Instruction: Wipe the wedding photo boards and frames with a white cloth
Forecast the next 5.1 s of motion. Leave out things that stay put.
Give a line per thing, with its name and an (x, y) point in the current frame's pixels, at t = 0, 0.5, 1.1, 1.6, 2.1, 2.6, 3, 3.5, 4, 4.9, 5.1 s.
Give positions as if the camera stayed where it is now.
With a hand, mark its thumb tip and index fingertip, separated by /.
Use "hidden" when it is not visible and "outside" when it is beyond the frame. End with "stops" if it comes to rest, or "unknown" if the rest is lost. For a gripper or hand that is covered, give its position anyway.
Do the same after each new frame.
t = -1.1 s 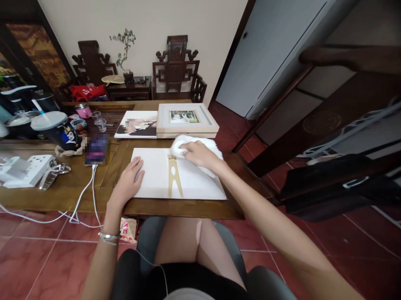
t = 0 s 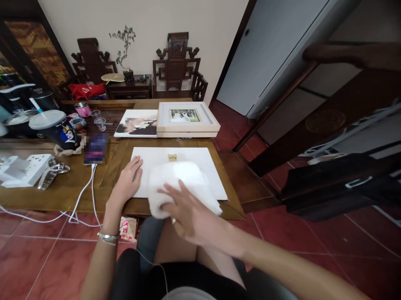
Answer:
white cloth: (181, 187) (173, 154) (169, 174) (161, 193) (167, 150) (168, 172) (205, 145) (221, 181) (202, 146) (202, 145) (205, 151)
left hand: (142, 170)/(145, 161) (141, 169)/(145, 161) (141, 168)/(143, 159) (127, 161)/(137, 151) (136, 164)/(141, 152) (143, 167)/(145, 157) stops
right hand: (176, 218)/(160, 212) (163, 168)/(153, 161) (163, 193)/(152, 188) (145, 221)/(139, 214) (155, 163)/(147, 160) (174, 191)/(163, 195) (206, 155)/(195, 158) (239, 210)/(216, 214) (204, 153)/(195, 156) (204, 154)/(198, 159) (208, 165)/(197, 169)

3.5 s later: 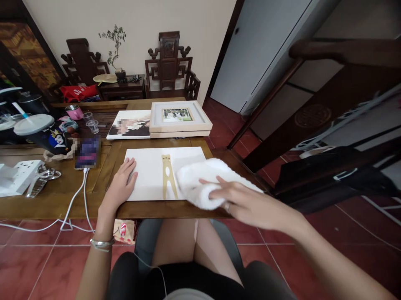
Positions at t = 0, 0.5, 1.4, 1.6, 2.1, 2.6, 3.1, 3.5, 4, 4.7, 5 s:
white cloth: (213, 181) (195, 146) (194, 145) (197, 151) (209, 190) (197, 155) (205, 175) (182, 163) (190, 169) (176, 146) (188, 148)
right hand: (231, 209)/(209, 214) (197, 152)/(188, 156) (196, 154)/(191, 159) (200, 164)/(190, 169) (220, 216)/(200, 219) (200, 172)/(187, 174) (204, 187)/(188, 189) (177, 183)/(161, 179) (193, 187)/(178, 189) (166, 153)/(158, 154) (177, 152)/(168, 152)

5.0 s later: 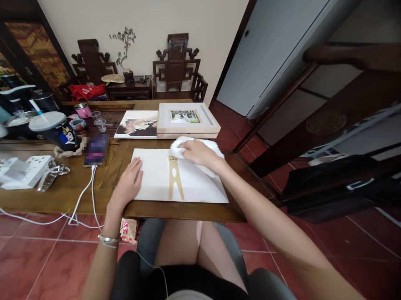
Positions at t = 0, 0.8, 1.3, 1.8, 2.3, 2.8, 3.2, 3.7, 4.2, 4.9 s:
white cloth: (197, 150) (183, 157) (182, 172) (176, 201) (166, 155) (176, 189) (161, 149) (208, 150) (230, 177) (228, 208)
left hand: (143, 171)/(144, 161) (143, 171)/(144, 161) (143, 171)/(145, 162) (143, 171)/(145, 161) (137, 165)/(140, 156) (143, 169)/(146, 160) stops
right hand: (185, 153)/(176, 153) (179, 172)/(166, 168) (177, 192)/(164, 188) (162, 231)/(152, 222) (153, 172)/(146, 165) (172, 220)/(161, 218) (150, 156)/(146, 159) (201, 153)/(190, 154) (245, 186)/(233, 191) (243, 237)/(218, 240)

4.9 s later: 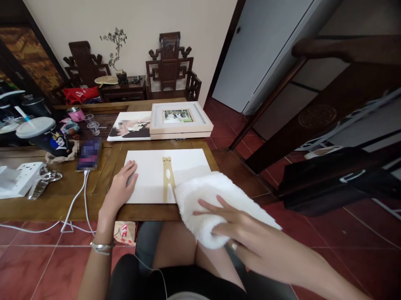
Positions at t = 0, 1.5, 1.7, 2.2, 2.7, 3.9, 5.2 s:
white cloth: (219, 208) (189, 150) (186, 172) (179, 159) (167, 196) (203, 165) (174, 166)
right hand: (235, 237)/(210, 241) (181, 162)/(170, 161) (180, 194)/(163, 188) (169, 172)/(158, 167) (167, 227)/(152, 227) (202, 183)/(188, 181) (167, 184)/(155, 179)

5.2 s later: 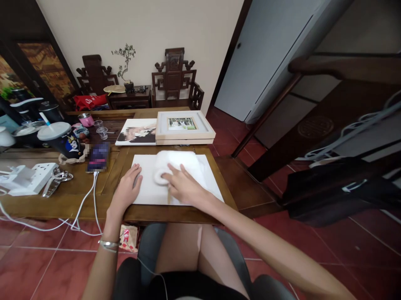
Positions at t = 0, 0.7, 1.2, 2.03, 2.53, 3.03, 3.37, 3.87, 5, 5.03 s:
white cloth: (179, 169) (172, 158) (181, 152) (219, 201) (181, 179) (221, 182) (214, 174) (182, 172) (198, 179) (199, 179)
large dark wedding photo board with white back: (174, 180) (174, 180) (174, 180) (174, 180) (174, 180) (174, 180) (175, 177) (152, 178) (131, 200) (130, 201)
left hand: (143, 176)/(144, 168) (144, 174)/(147, 169) (144, 177)/(147, 171) (144, 176)/(146, 171) (144, 177)/(146, 170) (139, 178)/(134, 173) (130, 171)/(131, 167) (101, 201)/(111, 182) unknown
right hand: (173, 187)/(161, 181) (166, 175)/(156, 178) (174, 158)/(165, 158) (241, 224)/(216, 231) (182, 206)/(164, 202) (227, 206)/(216, 208) (214, 196)/(206, 198) (182, 199)/(195, 210) (196, 198)/(197, 203) (193, 203)/(196, 206)

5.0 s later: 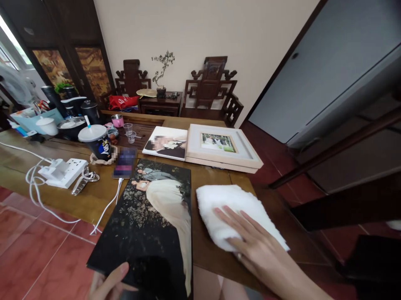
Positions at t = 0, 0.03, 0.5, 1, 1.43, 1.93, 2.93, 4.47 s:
white cloth: (235, 215) (236, 216) (239, 228) stops
large dark wedding photo board with white back: (154, 223) (153, 223) (153, 209) (149, 193) (154, 157) (159, 155) (164, 153) hidden
small white wedding photo board: (167, 142) (167, 142) (167, 142) (164, 138) (162, 131) (165, 138) (168, 136) (168, 136)
light wooden photo frame: (220, 143) (220, 143) (220, 143) (220, 143) (220, 143) (220, 143) (220, 143) (228, 132)
right hand: (234, 243)/(233, 249) (229, 249)/(232, 253) (175, 157)/(174, 154) (169, 151)/(168, 148) (172, 136)/(172, 136) (169, 149)/(169, 149) (236, 149)/(228, 149) (258, 142)/(256, 147)

